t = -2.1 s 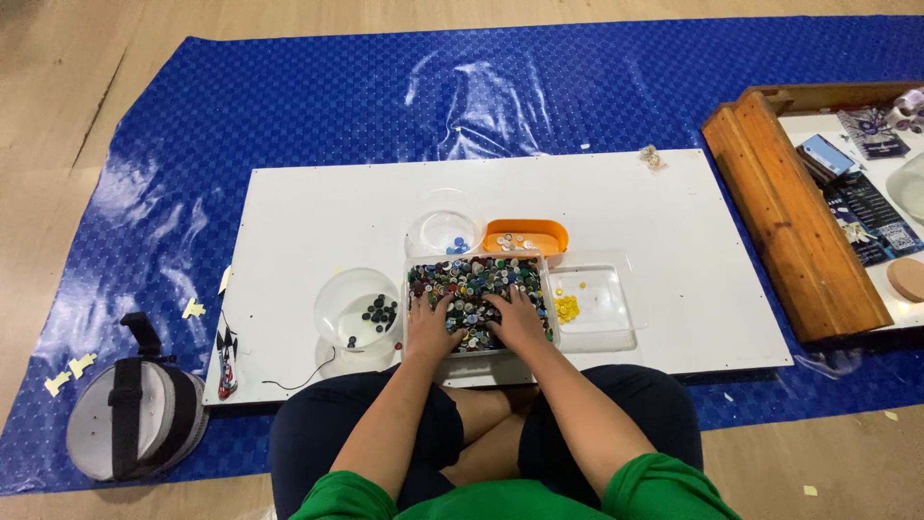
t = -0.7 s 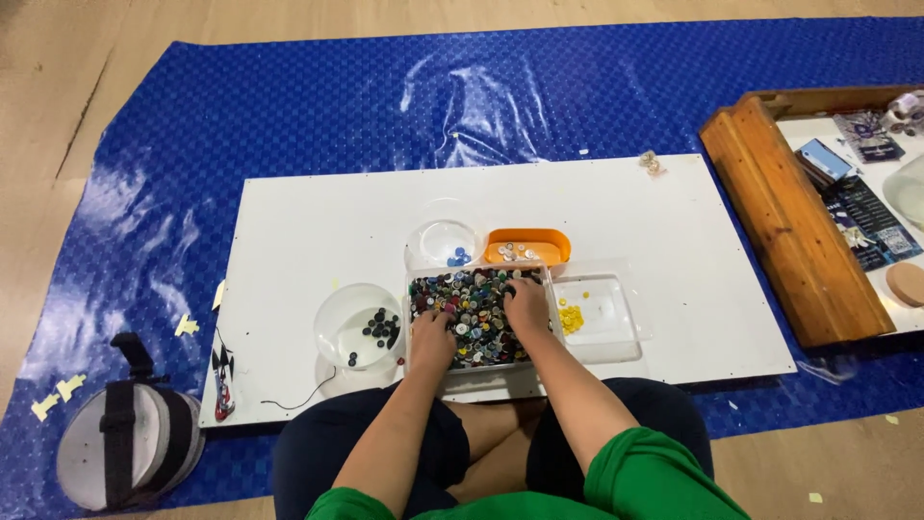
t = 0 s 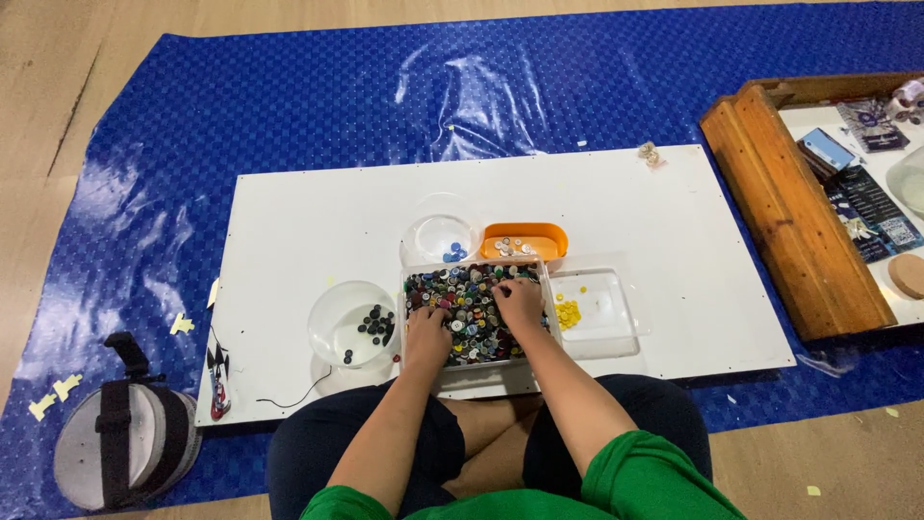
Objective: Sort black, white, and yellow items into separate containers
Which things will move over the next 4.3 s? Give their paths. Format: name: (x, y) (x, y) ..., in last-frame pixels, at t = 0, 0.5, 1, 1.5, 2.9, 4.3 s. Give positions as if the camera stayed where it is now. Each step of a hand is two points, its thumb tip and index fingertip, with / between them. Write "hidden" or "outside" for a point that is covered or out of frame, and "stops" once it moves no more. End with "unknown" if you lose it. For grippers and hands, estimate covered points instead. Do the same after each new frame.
small white button: hidden hidden hidden (507, 298) (519, 259) hidden
right hand: (497, 287)/(499, 286) (504, 295)/(502, 294) (507, 292)/(503, 282) (512, 298)/(506, 293) (526, 261)/(525, 256) (483, 320)/(492, 279)

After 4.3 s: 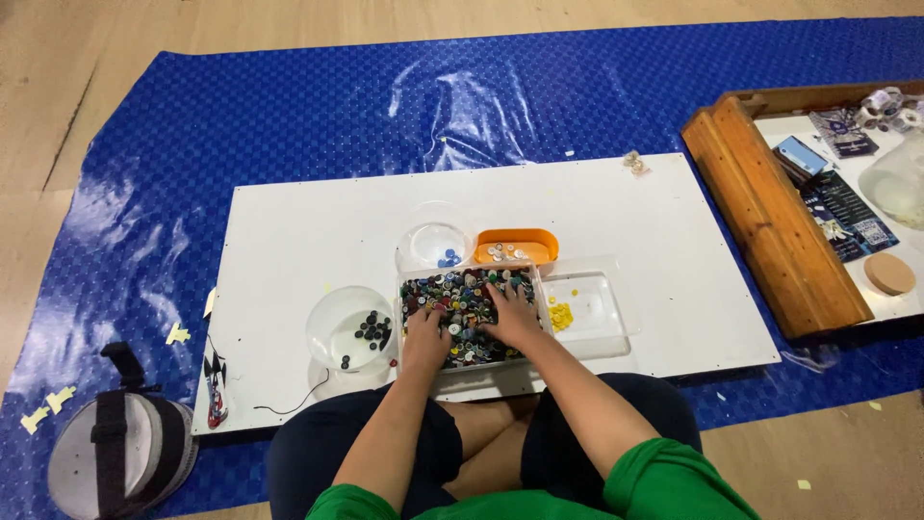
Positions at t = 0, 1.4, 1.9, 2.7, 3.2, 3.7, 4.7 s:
small white button: hidden hidden hidden hidden hidden (454, 316) (504, 251)
left hand: (444, 329)/(444, 318) (463, 336)/(463, 325) (461, 333)/(459, 326) (458, 322)/(457, 320) (436, 314)/(438, 310) (452, 326)/(453, 324) (469, 345)/(461, 314)
right hand: (479, 324)/(487, 285) (487, 309)/(480, 303) (478, 327)/(484, 298) (470, 338)/(468, 328) (478, 332)/(471, 329) (457, 320)/(450, 310) (506, 269)/(508, 250)

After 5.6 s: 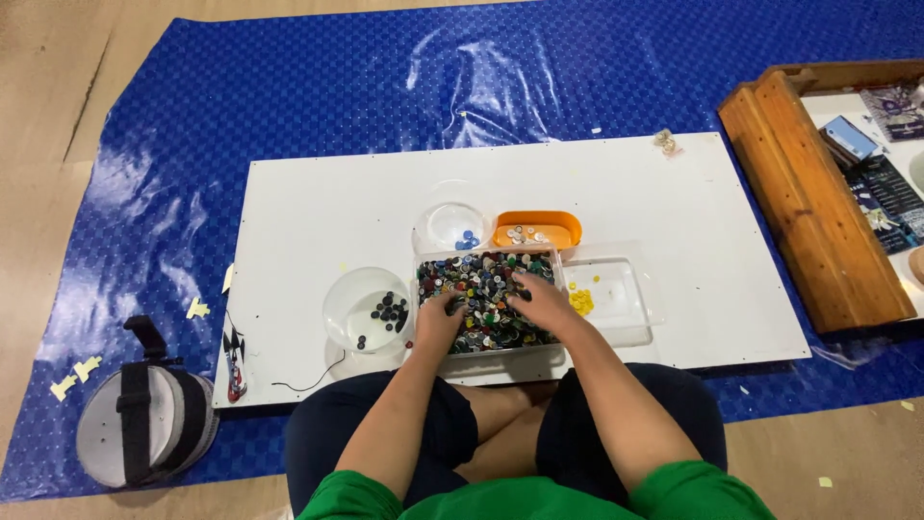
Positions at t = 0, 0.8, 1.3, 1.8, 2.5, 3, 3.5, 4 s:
left hand: (465, 308)/(459, 295) (448, 309)/(455, 294) (459, 311)/(458, 298) (457, 308)/(456, 305) (457, 310)/(457, 309) stops
right hand: (507, 296)/(515, 275) (497, 316)/(493, 298) (501, 305)/(496, 297) (504, 287)/(497, 275) (508, 277)/(504, 274) (512, 272)/(506, 274) (500, 288)/(501, 278) (495, 289)/(497, 288)

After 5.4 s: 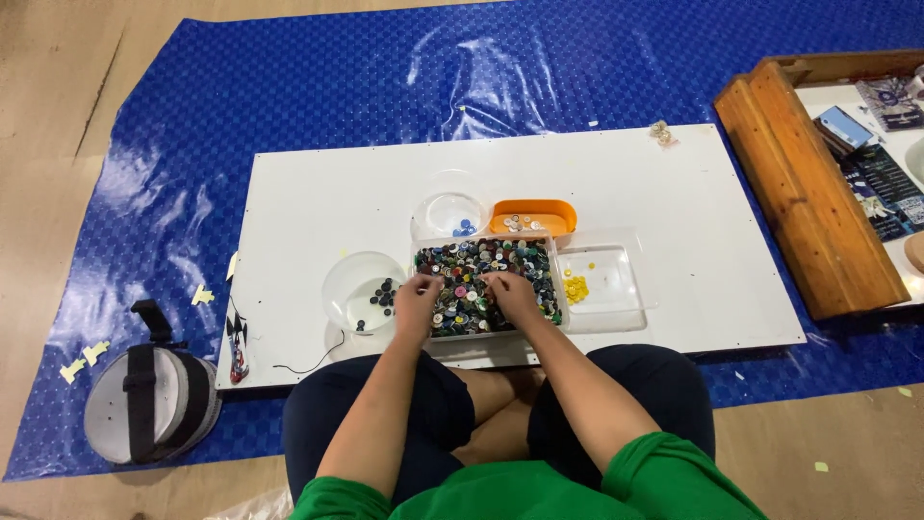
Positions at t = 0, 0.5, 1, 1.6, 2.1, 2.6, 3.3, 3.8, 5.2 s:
small black button: (433, 282) (388, 278) hidden hidden hidden hidden hidden hidden hidden
left hand: (439, 277)/(441, 282) (390, 280)/(386, 291) (471, 329)/(457, 301) (443, 309)/(455, 302) (448, 300)/(451, 290) (441, 301)/(455, 295) (463, 321)/(464, 313) stops
right hand: (494, 276)/(481, 275) (476, 309)/(497, 266) (472, 319)/(470, 280) (501, 290)/(494, 282) (476, 316)/(460, 296) (471, 317)/(464, 296) (478, 302)/(478, 301) (478, 304)/(478, 301) (488, 295)/(482, 285)

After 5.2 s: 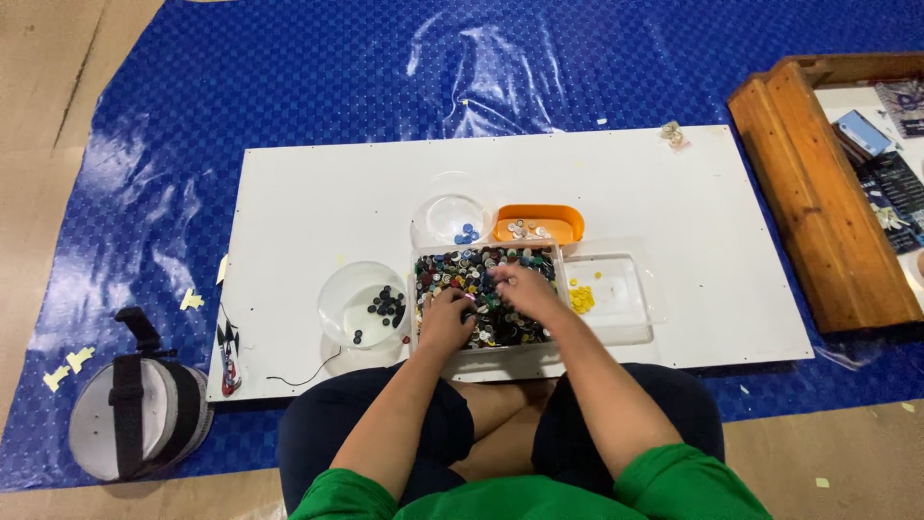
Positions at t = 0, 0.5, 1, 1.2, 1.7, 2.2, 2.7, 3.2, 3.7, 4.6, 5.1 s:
round white button: hidden hidden hidden hidden hidden hidden (522, 273) (539, 240) (539, 226) hidden hidden
left hand: (474, 318)/(475, 312) (472, 318)/(478, 308) (472, 320)/(464, 285) (480, 326)/(461, 281) (481, 327)/(470, 289) (466, 310)/(467, 300) (468, 309)/(462, 281) (476, 323)/(471, 290) (474, 324)/(471, 291) (467, 314)/(468, 300) (456, 299)/(462, 287)
right hand: (497, 292)/(490, 281) (487, 310)/(485, 300) (496, 289)/(496, 289) (507, 276)/(505, 279) (494, 288)/(493, 293) (491, 307)/(498, 308) (524, 276)/(524, 275) (545, 244)/(543, 246) (541, 231)/(543, 228) (489, 306)/(500, 268) (491, 320)/(480, 302)

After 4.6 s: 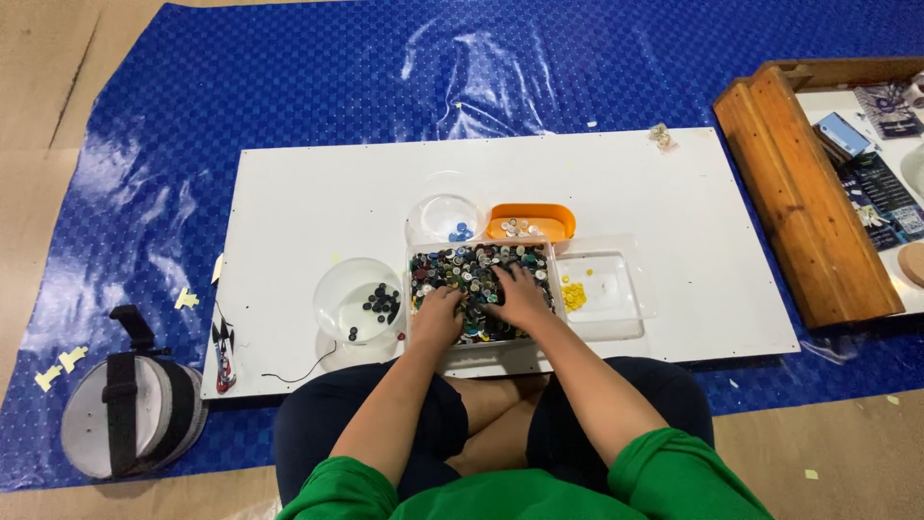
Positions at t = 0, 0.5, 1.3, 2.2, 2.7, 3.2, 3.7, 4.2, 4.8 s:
small yellow button: hidden hidden hidden hidden (485, 298) (519, 270) (569, 271) hidden hidden
left hand: (460, 313)/(462, 299) (450, 298)/(455, 286) (460, 304)/(462, 291) (456, 307)/(459, 292) (457, 306)/(459, 293) (457, 305)/(460, 292) (456, 306)/(459, 290) (464, 313)/(462, 292) (462, 313)/(461, 298)
right hand: (481, 305)/(492, 268) (484, 319)/(473, 301) (497, 296)/(493, 282) (480, 309)/(476, 306) (486, 302)/(483, 299) (519, 279)/(515, 272) (576, 269)/(582, 264) (571, 267)/(575, 259) (518, 280)/(522, 262)

